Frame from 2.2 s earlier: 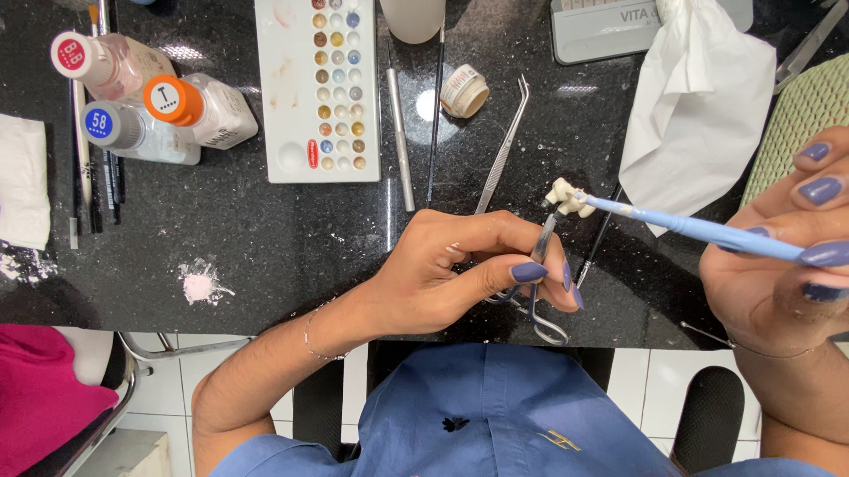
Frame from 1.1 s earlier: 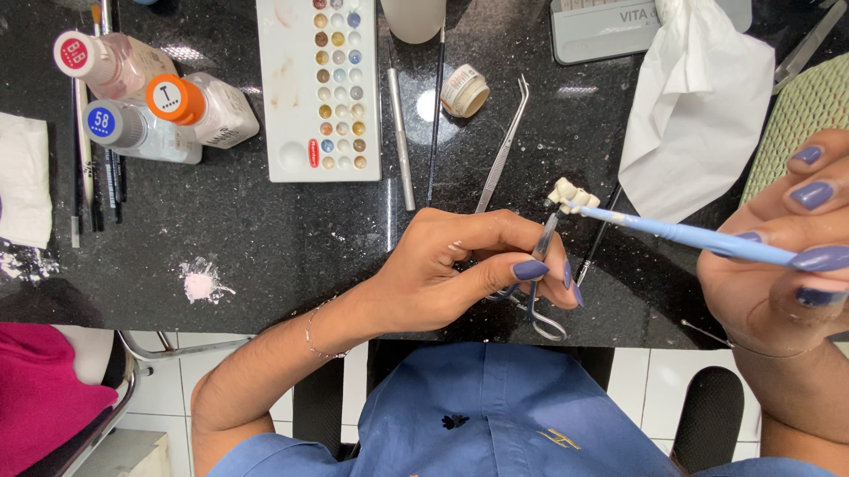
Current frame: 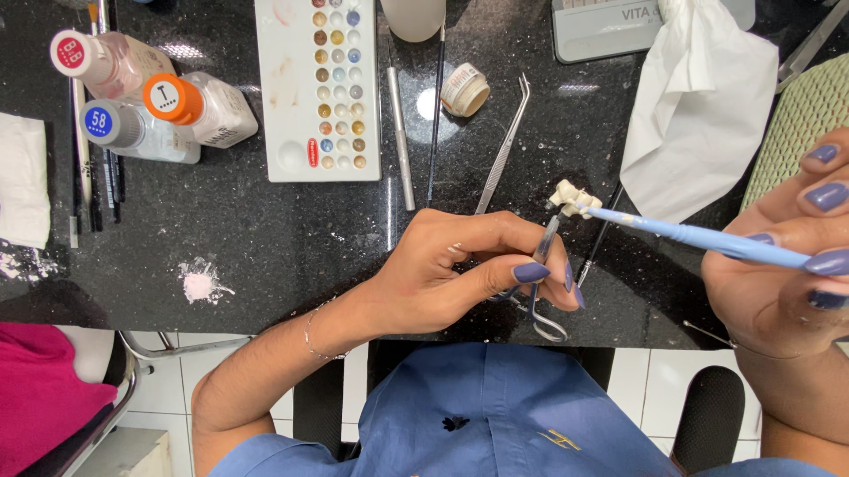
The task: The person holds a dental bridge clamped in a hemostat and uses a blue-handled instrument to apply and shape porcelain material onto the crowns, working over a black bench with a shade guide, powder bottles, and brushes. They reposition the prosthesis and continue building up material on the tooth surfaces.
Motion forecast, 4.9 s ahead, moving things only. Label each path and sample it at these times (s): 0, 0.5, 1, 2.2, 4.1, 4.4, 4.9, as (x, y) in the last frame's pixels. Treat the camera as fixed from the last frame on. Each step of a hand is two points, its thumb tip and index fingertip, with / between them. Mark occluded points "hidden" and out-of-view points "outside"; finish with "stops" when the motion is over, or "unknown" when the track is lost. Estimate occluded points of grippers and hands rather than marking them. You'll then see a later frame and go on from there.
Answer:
blue-handled applicator: (714, 241) (710, 243) (712, 226) (727, 218) (709, 263) (688, 251) (684, 237)
steel hemostat clamp: (539, 258) (539, 258) (538, 259) (541, 261) (518, 238) (526, 243) (531, 245)
white dental bridge: (574, 199) (573, 199) (573, 201) (577, 210) (533, 166) (549, 176) (554, 177)
right hand: (812, 298)/(758, 276) (812, 298)/(765, 266) (811, 290)/(771, 270) (832, 288)/(777, 258) (783, 327)/(760, 305) (772, 319)/(761, 287) (783, 310)/(759, 280)

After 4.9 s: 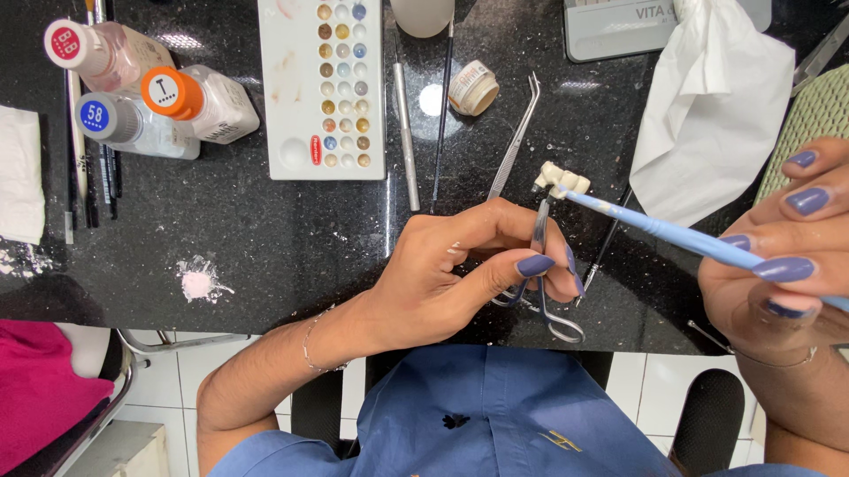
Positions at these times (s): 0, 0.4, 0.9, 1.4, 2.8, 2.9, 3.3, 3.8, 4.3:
right hand: (792, 318)/(767, 286) (789, 316)/(759, 285) (793, 317)/(752, 283) (797, 324)/(749, 281) (798, 300)/(757, 275) (798, 301)/(758, 275) (795, 305)/(756, 279) (798, 308)/(753, 277) (798, 314)/(756, 286)

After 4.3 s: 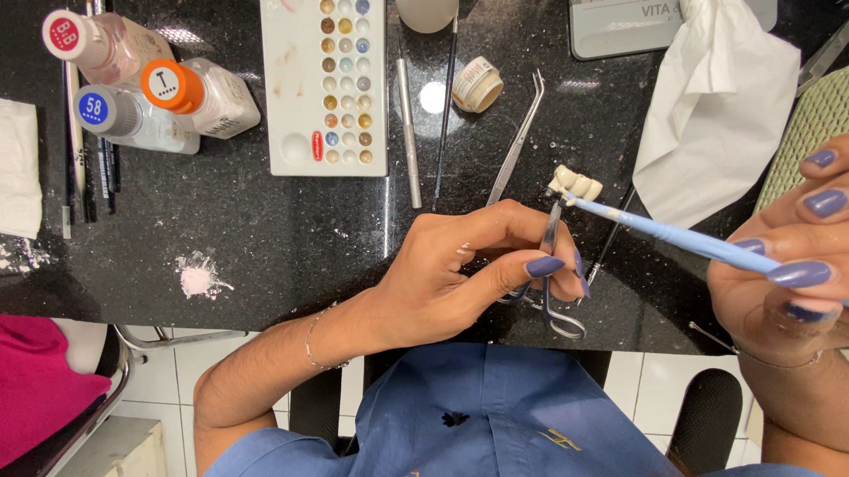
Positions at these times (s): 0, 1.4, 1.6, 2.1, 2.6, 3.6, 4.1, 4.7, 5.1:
blue-handled applicator: (700, 244) (719, 224) (709, 239) (721, 215) (734, 206) (711, 248) (714, 245) (716, 246) (722, 245)
steel hemostat clamp: (547, 249) (545, 250) (545, 250) (546, 251) (553, 271) (532, 281) stops
white dental bridge: (576, 183) (574, 187) (573, 184) (574, 188) (560, 222) (578, 215) stops
left hand: (538, 262)/(559, 259) (539, 262)/(557, 259) (541, 261)/(558, 258) (538, 264)/(558, 260) (546, 290)/(555, 264) (548, 295)/(552, 281) stops
right hand: (800, 315)/(757, 287) (813, 304)/(761, 269) (811, 308)/(760, 272) (810, 298)/(767, 264) (828, 298)/(790, 265) outside/(807, 267) outside/(804, 259) outside/(808, 262) outside/(814, 260)

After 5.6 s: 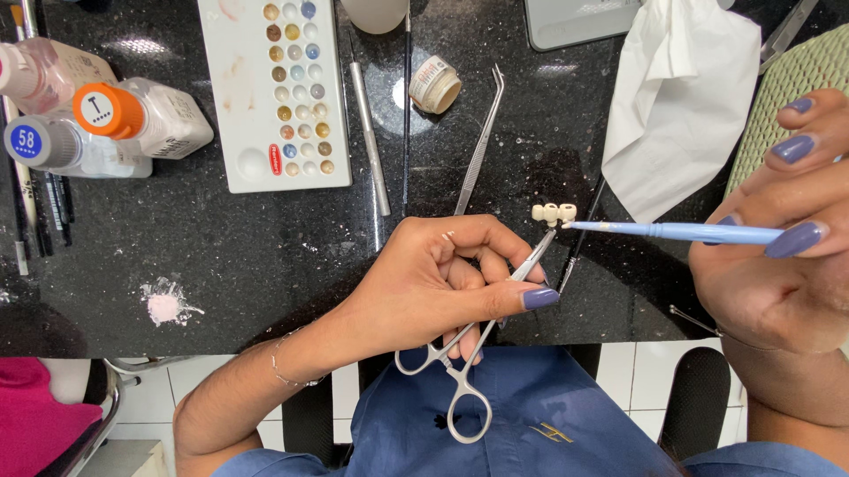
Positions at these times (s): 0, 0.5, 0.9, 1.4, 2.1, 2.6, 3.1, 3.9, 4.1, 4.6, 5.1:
blue-handled applicator: (694, 232) (695, 232) (699, 229) (721, 226) (711, 228) (721, 226) (717, 222) (733, 207) (739, 244) (727, 255) (731, 252)
white dental bridge: (553, 212) (552, 212) (554, 211) (552, 208) (554, 207) (556, 209) (556, 209) (557, 211) (564, 233) stops
left hand: (527, 297)/(530, 282) (526, 295)/(529, 281) (525, 296)/(530, 280) (527, 289)/(531, 278) (518, 283)/(533, 278) (518, 287)/(534, 282) (518, 287)/(533, 280) (517, 280)/(540, 279) stops
right hand: (836, 248)/(783, 242) (841, 244)/(785, 240) (844, 244)/(785, 235) (847, 248)/(786, 232) (848, 254)/(781, 229) outside/(781, 225) outside/(776, 222) outside/(776, 222) outside/(788, 247) outside/(779, 258) (827, 241)/(778, 255)

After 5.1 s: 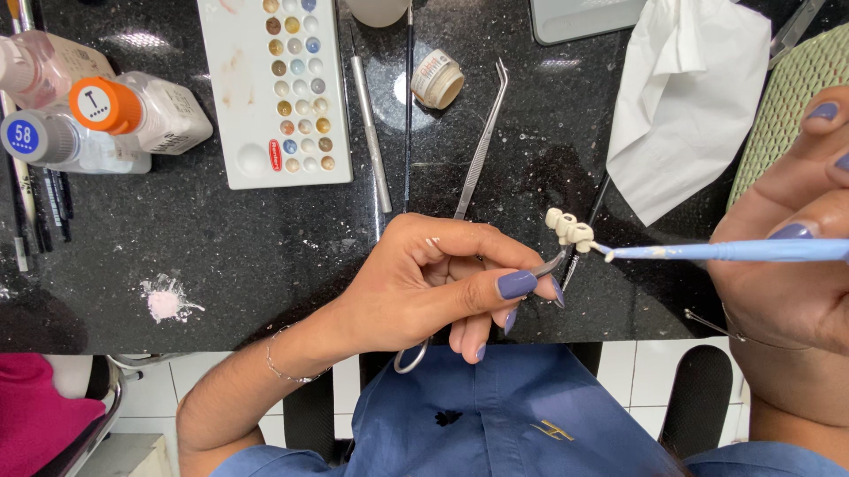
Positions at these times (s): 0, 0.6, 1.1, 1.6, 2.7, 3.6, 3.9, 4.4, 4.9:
blue-handled applicator: (736, 250) (737, 238) (736, 238) (729, 245) (757, 237) (731, 255) (693, 238) (671, 226) (674, 223)
steel hemostat clamp: (512, 285) (514, 282) (514, 281) (514, 281) (515, 275) (514, 269) stops
white dental bridge: (569, 228) (570, 225) (568, 224) (568, 224) (557, 223) (558, 216) (552, 203) stops
left hand: (514, 281)/(542, 283) (514, 279)/(542, 281) (515, 279)/(543, 281) (515, 280)/(541, 279) (521, 278)/(536, 270) (522, 281)/(530, 273) stops
right hand: (835, 239)/(784, 254) outside/(785, 252) outside/(785, 249) outside/(781, 249) outside/(801, 238) (842, 274)/(768, 256) (820, 276)/(748, 249) (820, 276)/(751, 244) (820, 264)/(753, 240)

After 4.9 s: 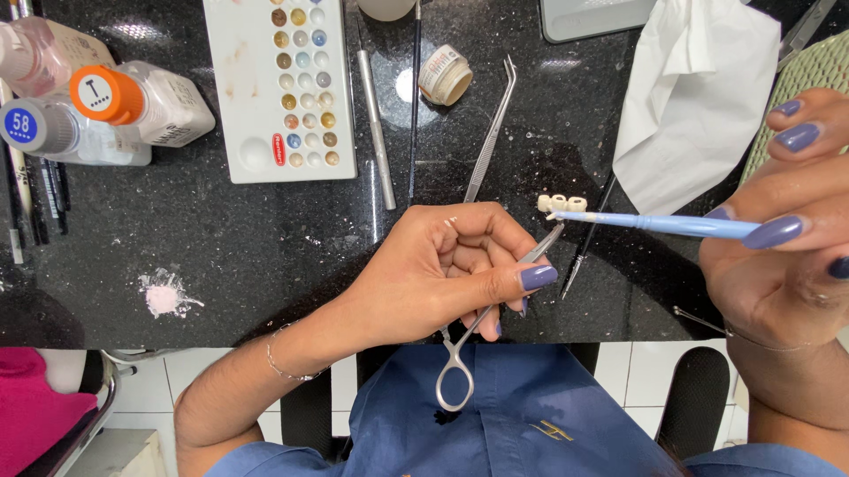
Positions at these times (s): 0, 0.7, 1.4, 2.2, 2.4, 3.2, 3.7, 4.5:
blue-handled applicator: (679, 225) (676, 225) (680, 219) (678, 200) (678, 195) (683, 200) (687, 198) (792, 151)
steel hemostat clamp: (517, 265) (516, 264) (518, 265) (518, 268) (518, 269) (519, 270) (519, 270) (502, 245)
white dental bridge: (561, 204) (560, 203) (562, 204) (565, 209) (565, 210) (567, 212) (567, 210) (540, 177)
left hand: (525, 281)/(530, 274) (523, 278)/(528, 272) (527, 280)/(532, 274) (522, 286)/(531, 279) (524, 286)/(532, 278) (524, 288)/(534, 279) (523, 287)/(534, 279) (512, 258)/(520, 245)
right hand: (827, 268)/(758, 243) (828, 263)/(755, 238) (823, 263)/(755, 234) (829, 180)/(764, 194) (824, 171)/(762, 189) (837, 181)/(771, 186) (843, 177)/(774, 187) (798, 142)/(793, 116)

